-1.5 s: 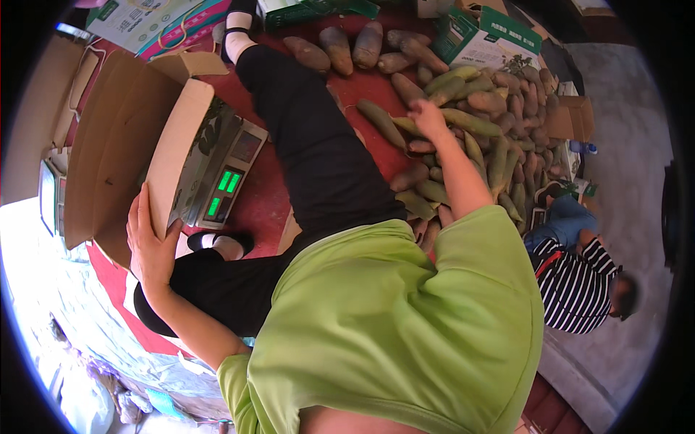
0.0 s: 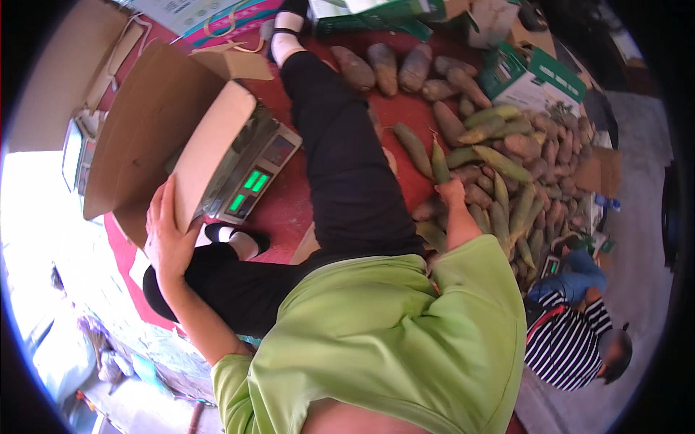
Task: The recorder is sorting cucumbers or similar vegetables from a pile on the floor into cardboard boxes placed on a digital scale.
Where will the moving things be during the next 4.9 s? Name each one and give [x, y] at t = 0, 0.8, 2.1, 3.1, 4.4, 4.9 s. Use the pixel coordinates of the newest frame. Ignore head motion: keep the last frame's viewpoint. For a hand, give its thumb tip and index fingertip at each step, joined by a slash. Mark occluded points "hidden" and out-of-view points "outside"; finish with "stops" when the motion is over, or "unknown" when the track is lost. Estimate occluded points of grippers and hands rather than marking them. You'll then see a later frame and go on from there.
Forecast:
long tapered green radish: [440, 163] [314, 26] hidden [205, 125] stops
thick green radish: hidden hidden hidden hidden [172, 98] [157, 148]
right hand: [439, 188]/[450, 178] [361, 51]/[350, 12] [427, 215]/[427, 204] [451, 216]/[453, 200] [163, 105]/[136, 68] [147, 165]/[115, 163]

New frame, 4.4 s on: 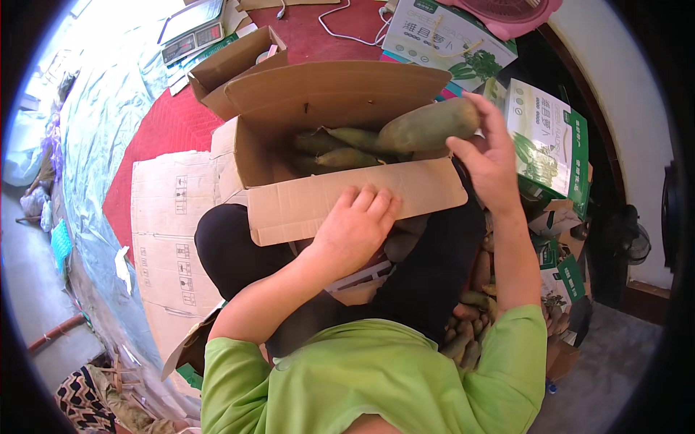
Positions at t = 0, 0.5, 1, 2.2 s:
thick green radish: [428, 126] [358, 128] [295, 153] [295, 153]
left hand: [381, 233]/[396, 197] [381, 233]/[395, 197] [376, 234]/[396, 197] [349, 212]/[366, 183]
right hand: [451, 140]/[463, 95] [368, 140]/[346, 101] [404, 134]/[393, 106] [440, 345]/[441, 345]

